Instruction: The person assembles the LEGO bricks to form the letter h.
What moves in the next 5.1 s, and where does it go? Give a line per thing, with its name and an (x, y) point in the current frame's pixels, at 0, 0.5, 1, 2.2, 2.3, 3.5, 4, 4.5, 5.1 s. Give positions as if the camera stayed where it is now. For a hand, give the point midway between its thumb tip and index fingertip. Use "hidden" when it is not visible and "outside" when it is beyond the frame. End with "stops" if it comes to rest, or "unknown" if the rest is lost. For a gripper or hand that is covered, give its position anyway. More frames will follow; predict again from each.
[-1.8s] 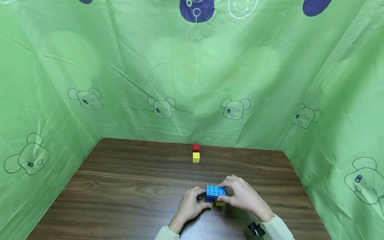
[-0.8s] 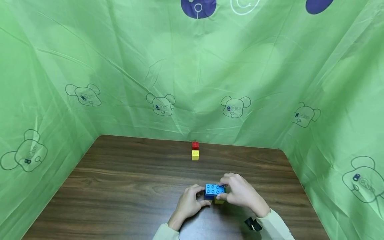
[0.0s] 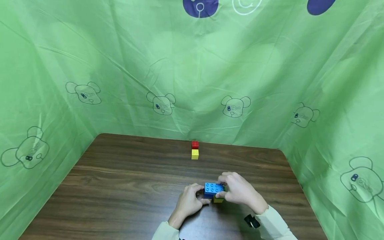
blue, green and yellow LEGO arch: (214, 191) (214, 192) (214, 192) (213, 191) (213, 192) (213, 191) (214, 191) (215, 191) (226, 185)
left hand: (207, 197) (207, 197) (208, 198) (207, 196) (207, 196) (207, 197) (207, 197) (208, 197) (201, 180)
right hand: (217, 194) (218, 194) (217, 195) (211, 189) (209, 188) (209, 190) (210, 191) (218, 194) (229, 186)

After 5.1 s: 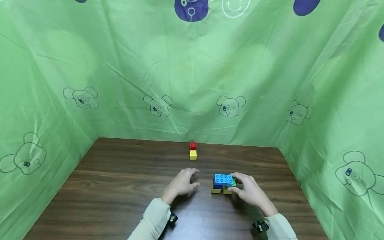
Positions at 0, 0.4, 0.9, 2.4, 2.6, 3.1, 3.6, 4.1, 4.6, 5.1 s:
yellow square LEGO brick: (193, 155) (193, 155) (194, 154) (210, 152) (217, 155) (226, 175) stops
left hand: (198, 180) (192, 155) (193, 156) (209, 153) (215, 157) (225, 176) stops

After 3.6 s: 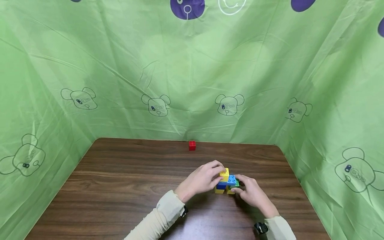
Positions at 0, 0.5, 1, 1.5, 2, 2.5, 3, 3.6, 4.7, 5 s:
left hand: (224, 177) (224, 177) (224, 177) (224, 178) (224, 180) (224, 179) (223, 180) (206, 153) (194, 148) (193, 148)

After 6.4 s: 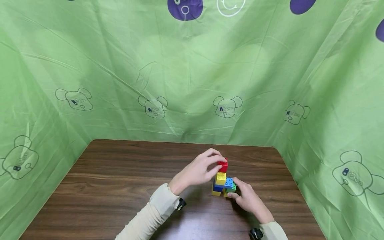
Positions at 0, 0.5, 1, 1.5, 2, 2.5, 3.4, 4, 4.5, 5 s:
blue, green and yellow LEGO arch: (224, 187) (225, 188) (224, 189) (224, 188) (225, 189) (224, 189) (221, 190) (209, 182) (202, 188) (201, 191)
yellow square LEGO brick: (221, 179) (221, 182) (221, 183) (221, 182) (221, 182) (221, 182) (218, 179) (205, 162) (196, 167) (194, 172)
red square LEGO brick: (223, 166) (224, 172) (225, 174) (224, 174) (224, 173) (223, 173) (221, 169) (206, 149) (197, 157) (194, 162)
left hand: (224, 166) (224, 174) (224, 179) (223, 178) (223, 177) (218, 181) (213, 185) (200, 171) (193, 174) (192, 181)
right hand: (227, 190) (227, 191) (227, 191) (227, 191) (227, 189) (233, 185) (228, 189) (218, 178) (208, 181) (206, 184)

